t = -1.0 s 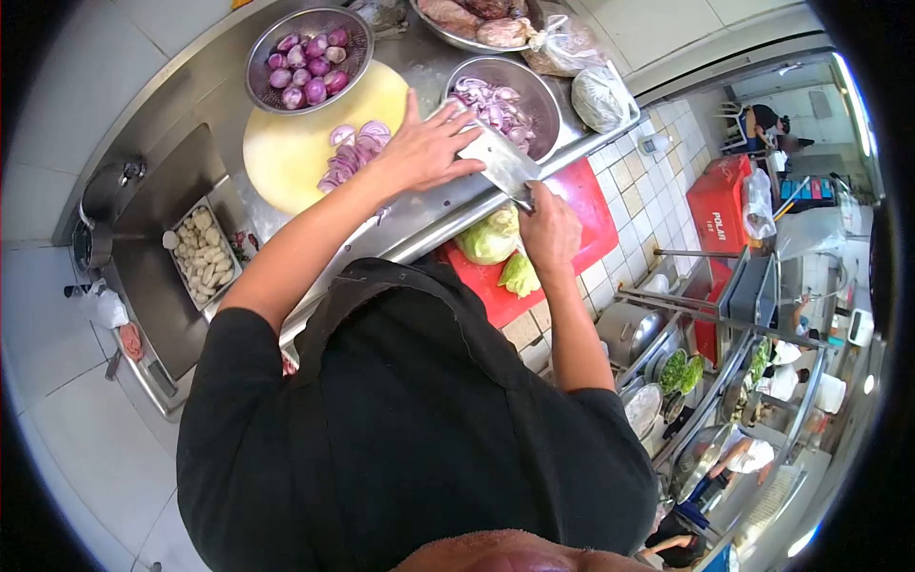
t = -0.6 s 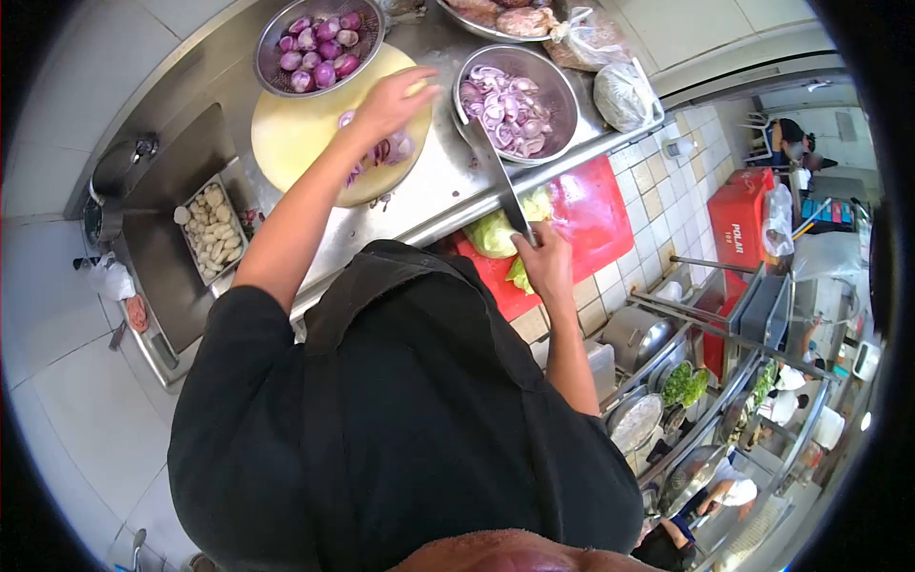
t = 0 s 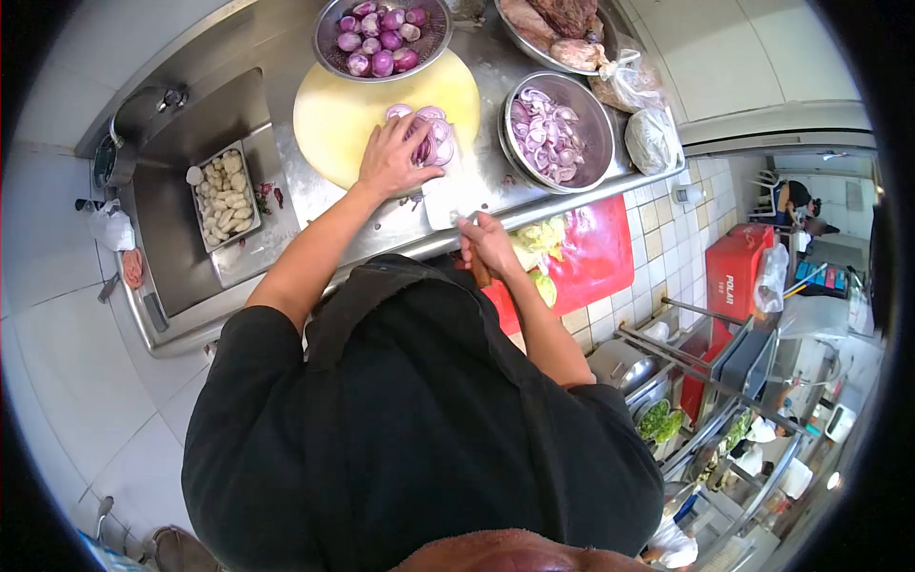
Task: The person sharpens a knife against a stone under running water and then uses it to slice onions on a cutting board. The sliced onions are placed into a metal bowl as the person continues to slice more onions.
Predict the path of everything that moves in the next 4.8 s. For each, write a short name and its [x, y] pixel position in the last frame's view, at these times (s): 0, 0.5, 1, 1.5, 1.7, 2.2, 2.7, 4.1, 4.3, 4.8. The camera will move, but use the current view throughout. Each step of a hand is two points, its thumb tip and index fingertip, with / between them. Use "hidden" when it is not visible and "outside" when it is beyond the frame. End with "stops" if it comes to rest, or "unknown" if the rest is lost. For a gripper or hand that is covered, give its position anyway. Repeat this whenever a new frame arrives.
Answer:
cleaver with wooden handle: [450, 207] [433, 204] [558, 198] [613, 213] [591, 196] [517, 187] [444, 181] [573, 180] [534, 172] [464, 178]
large bunch of red onion slices: [427, 146] [417, 124] [572, 126] [537, 132] stops
small bunch of red onion slices: [415, 116] [415, 116] [415, 116] [415, 116] [415, 116] [430, 118] [434, 125] hidden hidden hidden
left hand: [437, 172]/[429, 124] [427, 140]/[411, 107] [587, 147]/[592, 116] [538, 181]/[533, 164] [513, 160]/[513, 141] [438, 127]/[425, 105] [441, 128]/[429, 102] [498, 105]/[506, 98] [399, 62]/[401, 54] [372, 67]/[378, 60]
right hand: [459, 221]/[464, 231] [444, 224]/[449, 233] [558, 220]/[554, 225] [605, 243]/[600, 247] [582, 234]/[579, 238] unknown

